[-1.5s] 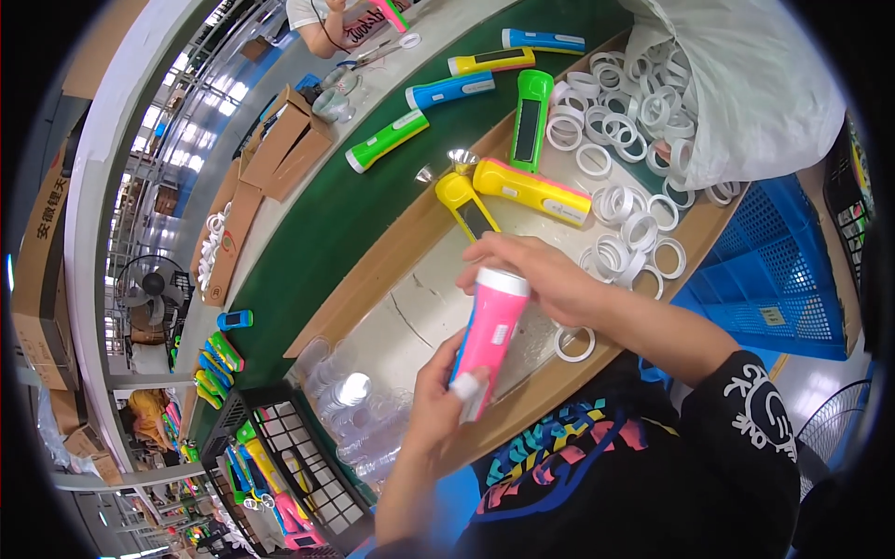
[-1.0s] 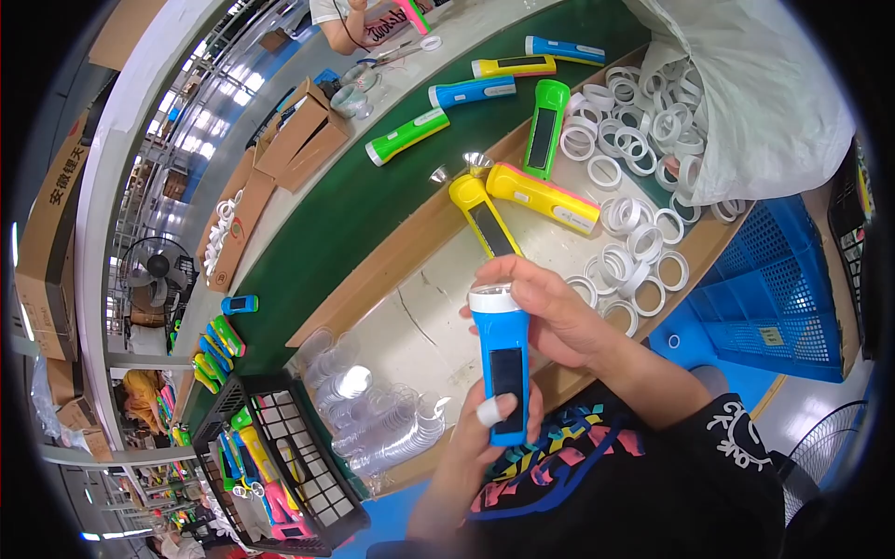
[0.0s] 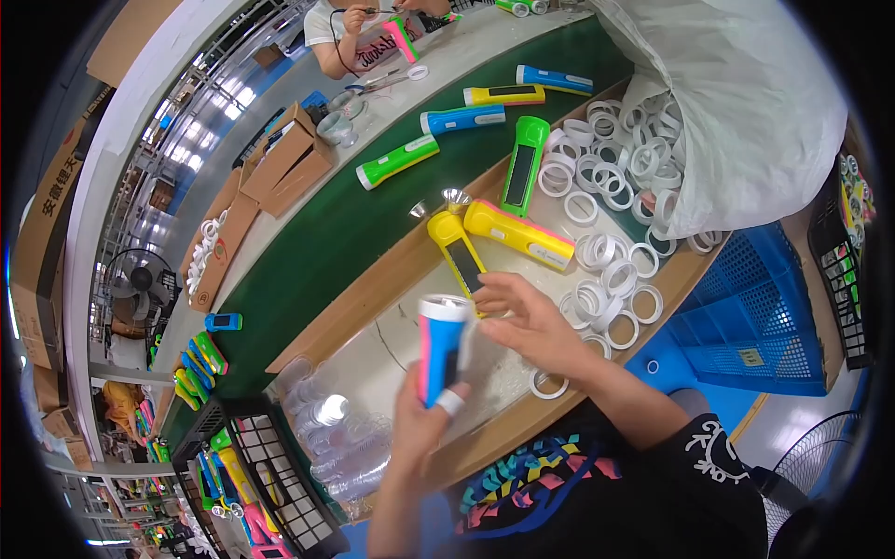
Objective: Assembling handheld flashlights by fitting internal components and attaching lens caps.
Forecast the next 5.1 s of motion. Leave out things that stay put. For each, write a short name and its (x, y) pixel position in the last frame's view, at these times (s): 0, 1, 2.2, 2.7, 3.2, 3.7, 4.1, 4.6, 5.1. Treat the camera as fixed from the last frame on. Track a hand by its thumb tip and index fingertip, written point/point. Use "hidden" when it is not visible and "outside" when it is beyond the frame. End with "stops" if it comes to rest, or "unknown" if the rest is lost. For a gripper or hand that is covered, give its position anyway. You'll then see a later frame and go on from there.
pink and blue flashlight: (442, 349) (364, 181) stops
yellow and green flashlight: (459, 256) (459, 256) (459, 256) (465, 256) (406, 353) (423, 428) (416, 416) (461, 458) (475, 396)
white lens cap ring: (445, 307) (331, 186) stops
white lens cap ring: hidden (555, 342) (503, 347) (503, 341) (508, 321) (476, 353) (490, 378) hidden hidden
clear plastic lens: hidden hidden (496, 341) (499, 339) (505, 322) (467, 357) hidden hidden hidden
left hand: (456, 385)/(435, 363) (337, 429)/(335, 407) (438, 316)/(428, 298) (491, 271)/(444, 251) (405, 384)/(386, 330) (400, 457)/(406, 417) (396, 461)/(408, 415) (465, 474)/(465, 426) (485, 435)/(470, 381)
right hand: (488, 327)/(482, 284) (552, 355)/(553, 333) (491, 373)/(483, 299) (498, 368)/(488, 303) (499, 352)/(501, 279) (484, 380)/(459, 330) (481, 403)/(447, 351) (500, 433)/(485, 407) (503, 337)/(491, 351)

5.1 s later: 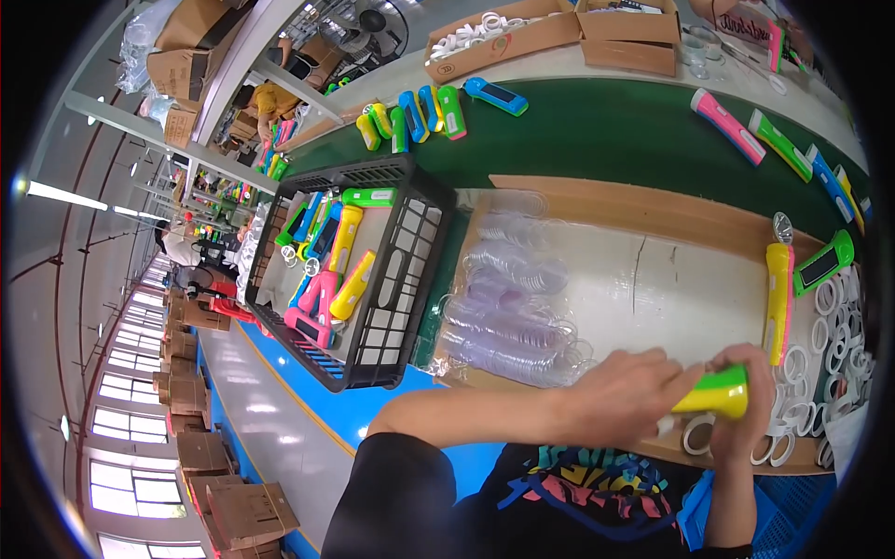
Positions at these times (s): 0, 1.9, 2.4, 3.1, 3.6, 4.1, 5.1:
yellow and green flashlight: (692, 394) (660, 397) (644, 385) (747, 123) stops
yellow and pink flashlight: (779, 300) (779, 300) (779, 300) (779, 300) (779, 300) (779, 300) (654, 315)
white lens cap ring: hidden (686, 354) (666, 323) (720, 92) stops
white lens cap ring: hidden hidden hidden (735, 398) (702, 368) (697, 357) (714, 364)
clear plastic lens: hidden hidden hidden hidden hidden (697, 357) (714, 364)
left hand: (656, 428)/(698, 377) (648, 442)/(657, 390) (645, 410)/(674, 408) (585, 271)/(594, 243) (554, 262)/(567, 253) (709, 324)/(718, 301) (607, 349)/(633, 317)
right hand: (751, 375)/(730, 373) (719, 379)/(726, 363) (735, 344)/(718, 323) (721, 406)/(734, 399) (710, 360)/(704, 363) (722, 338)/(694, 340) (740, 357)/(716, 354)

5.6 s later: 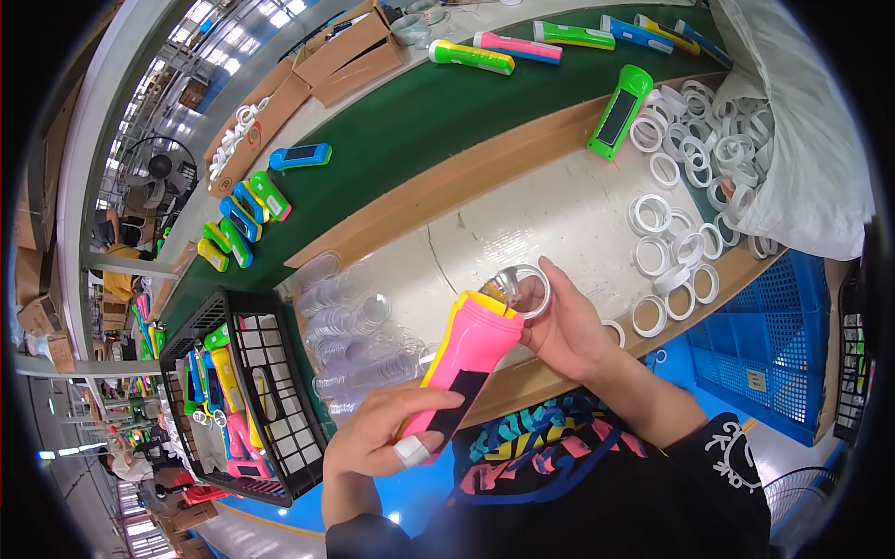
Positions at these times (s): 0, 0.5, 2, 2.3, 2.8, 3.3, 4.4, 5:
yellow and pink flashlight: (461, 370) (434, 358) (475, 330) (490, 313) (516, 317) (504, 332) (537, 378) (491, 329)
white lens cap ring: (523, 292) (524, 304) (509, 261) (504, 258) (529, 254) (510, 260) (546, 302) (503, 261)
clear plastic lens: (523, 292) (529, 298) hidden hidden hidden hidden (550, 291) (551, 284)
left hand: (434, 440)/(453, 395) (377, 376)/(410, 327) (459, 352)/(489, 313) (507, 362)/(461, 301) (527, 362)/(496, 311) (496, 367)/(527, 333) (518, 439)/(572, 394) (456, 335)/(500, 326)
right hand: (549, 260)/(524, 289) (549, 261)/(515, 277) (531, 227)/(484, 233) (514, 245)/(494, 233) (519, 255)/(515, 242) (547, 240)/(505, 228) (585, 287)/(549, 290) (551, 242)/(520, 246)

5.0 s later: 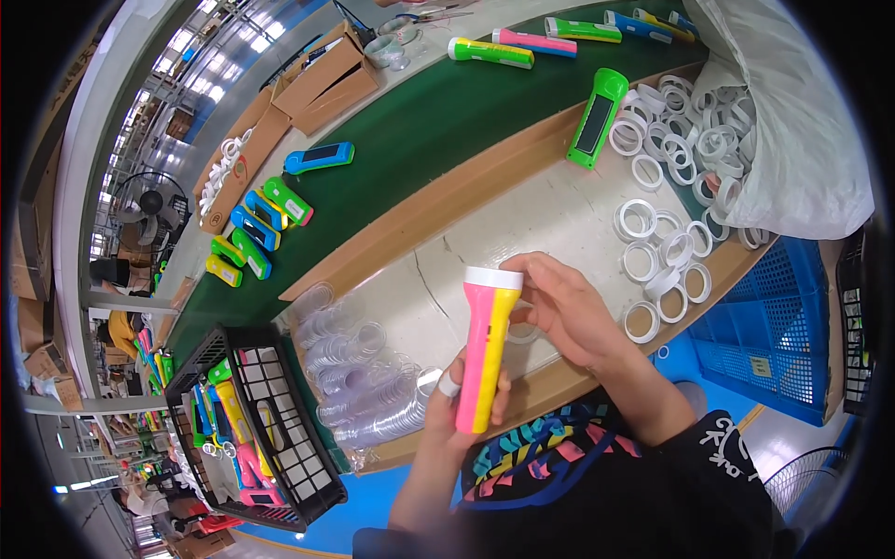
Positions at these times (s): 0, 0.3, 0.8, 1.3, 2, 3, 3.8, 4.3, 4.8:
yellow and pink flashlight: (485, 349) (491, 349) (534, 385) (513, 345) (474, 80) stops
green and pink flashlight: (597, 119) (597, 119) (597, 119) (597, 119) (597, 119) (596, 119) (447, 331) (417, 389) (439, 403)
white lens cap ring: (494, 278) (520, 275) (538, 308) (525, 286) (447, 68) stops
white lens cap ring: hidden hidden hidden hidden (529, 322) (598, 273) (535, 270) (508, 320) (542, 338)
clear plastic lens: (536, 307) (536, 304) (537, 298) (528, 277) hidden hidden hidden hidden hidden
clear plastic lens: hidden hidden hidden hidden hidden (598, 273) (535, 270) hidden hidden
left hand: (450, 360)/(493, 346) (460, 346)/(512, 343) (528, 444)/(570, 394) (535, 393)/(520, 347) (441, 386)/(444, 358) (591, 174)/(557, 127) (388, 406)/(385, 320) (383, 431)/(378, 362) (404, 448)/(412, 391)
right hand: (535, 262)/(505, 269) (538, 276)/(519, 251) (559, 296)/(529, 288) (533, 289)/(527, 270) (528, 335)/(515, 298) (584, 301)/(606, 238) (519, 306)/(539, 224) (512, 348)/(494, 288) (532, 383)/(492, 293)

